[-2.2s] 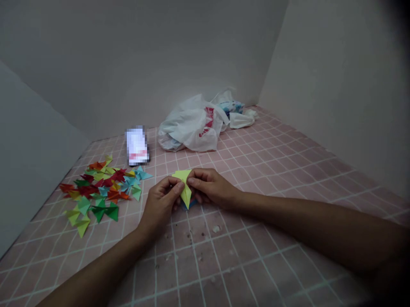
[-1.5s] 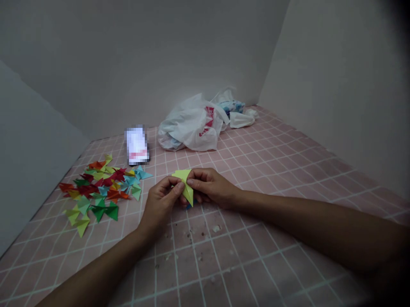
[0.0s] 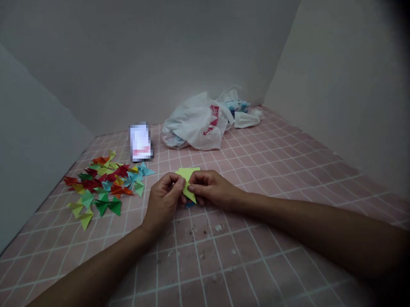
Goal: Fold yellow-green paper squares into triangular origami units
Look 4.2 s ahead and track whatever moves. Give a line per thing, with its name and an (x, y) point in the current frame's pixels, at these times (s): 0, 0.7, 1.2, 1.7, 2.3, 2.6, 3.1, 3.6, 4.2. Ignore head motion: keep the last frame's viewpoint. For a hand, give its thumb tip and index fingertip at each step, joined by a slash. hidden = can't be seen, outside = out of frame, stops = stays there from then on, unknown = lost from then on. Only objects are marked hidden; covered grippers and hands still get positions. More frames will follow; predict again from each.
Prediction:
folded yellow-green origami paper: (188, 189) (188, 182) (188, 182) (188, 182) (187, 179) (187, 181) (189, 181) (190, 179) (185, 182)
left hand: (186, 179)/(184, 186) (186, 177)/(184, 182) (187, 179)/(183, 185) (187, 179)/(185, 186) (187, 180)/(182, 183) (190, 182)/(184, 184) (192, 184)/(183, 179) stops
right hand: (186, 188)/(192, 192) (189, 180)/(194, 187) (189, 178)/(195, 188) (188, 180)/(196, 189) (192, 187)/(194, 181) (195, 184)/(196, 177) (192, 188)/(193, 176) (192, 186)/(193, 179) (193, 183)/(191, 188)

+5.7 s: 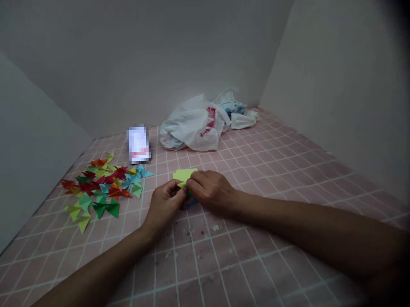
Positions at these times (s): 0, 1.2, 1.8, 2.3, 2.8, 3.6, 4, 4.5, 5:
left hand: (190, 186)/(189, 193) (187, 186)/(187, 190) (181, 179)/(183, 187) (185, 182)/(186, 189) (182, 181)/(184, 188) (181, 178)/(181, 187) (182, 179)/(180, 189) (178, 178)/(177, 187) (180, 176)/(176, 188)
right hand: (187, 187)/(191, 190) (184, 192)/(188, 192) (191, 174)/(192, 181) (186, 182)/(192, 185) (185, 182)/(192, 188) (186, 179)/(191, 182) (186, 183)/(193, 184) (186, 180)/(190, 187) (182, 190)/(191, 194)

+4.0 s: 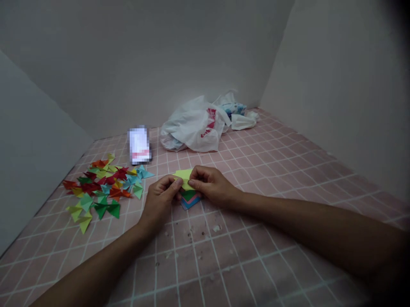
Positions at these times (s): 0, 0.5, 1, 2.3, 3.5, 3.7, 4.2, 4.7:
folded yellow-green origami paper: (186, 184) (184, 186) (184, 186) (189, 191) (189, 201) (188, 201) (190, 196) (193, 202)
left hand: (182, 179)/(181, 190) (179, 178)/(177, 188) (181, 176)/(177, 189) (186, 179)/(180, 187) (187, 196)/(186, 211) (182, 193)/(183, 206) (181, 192)/(182, 198) (188, 196)/(187, 204)
right hand: (187, 183)/(194, 184) (186, 180)/(191, 187) (182, 191)/(192, 195) (193, 186)/(198, 191) (191, 206)/(198, 213) (192, 207)/(199, 214) (195, 203)/(202, 210) (196, 200)/(203, 210)

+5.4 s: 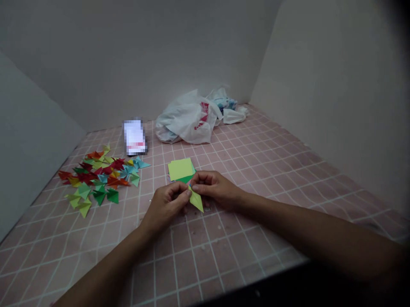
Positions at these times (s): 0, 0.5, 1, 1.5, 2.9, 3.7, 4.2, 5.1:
folded yellow-green origami paper: (195, 198) (194, 200) (194, 202) (194, 203) (190, 185) (186, 182) (185, 182) (189, 187)
left hand: (193, 191)/(191, 199) (193, 191)/(192, 200) (193, 192)/(191, 201) (193, 191)/(192, 203) (189, 185)/(186, 190) (187, 185)/(181, 178) (187, 185)/(178, 175) (190, 187)/(181, 179)
right hand: (190, 188)/(193, 189) (191, 187)/(193, 190) (190, 189)/(193, 191) (187, 189)/(195, 193) (192, 184)/(197, 187) (192, 183)/(195, 186) (194, 184)/(189, 179) (190, 187)/(194, 186)

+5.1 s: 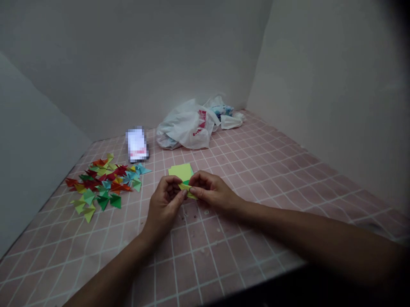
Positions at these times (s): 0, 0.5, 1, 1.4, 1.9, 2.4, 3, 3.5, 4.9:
folded yellow-green origami paper: (187, 190) (190, 191) (189, 191) (190, 192) (192, 195) (192, 198) (193, 199) (193, 198) (195, 202)
left hand: (188, 190)/(180, 182) (189, 190)/(186, 195) (184, 186)/(187, 191) (189, 190)/(187, 195) (189, 190)/(188, 194) (188, 189)/(189, 189) (188, 190)/(189, 192) (191, 191)/(188, 197) (191, 192)/(189, 195)
right hand: (188, 190)/(192, 189) (188, 191)/(194, 196) stops

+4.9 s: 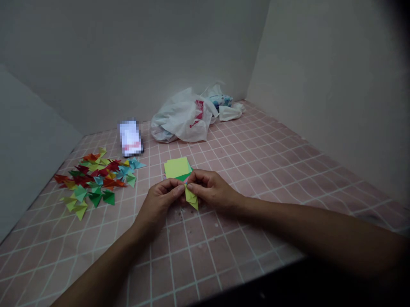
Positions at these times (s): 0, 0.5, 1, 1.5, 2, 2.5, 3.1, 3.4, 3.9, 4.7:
folded yellow-green origami paper: (191, 197) (191, 198) (191, 198) (185, 195) (186, 191) (187, 191) (187, 189) (187, 189) (188, 193) (185, 190)

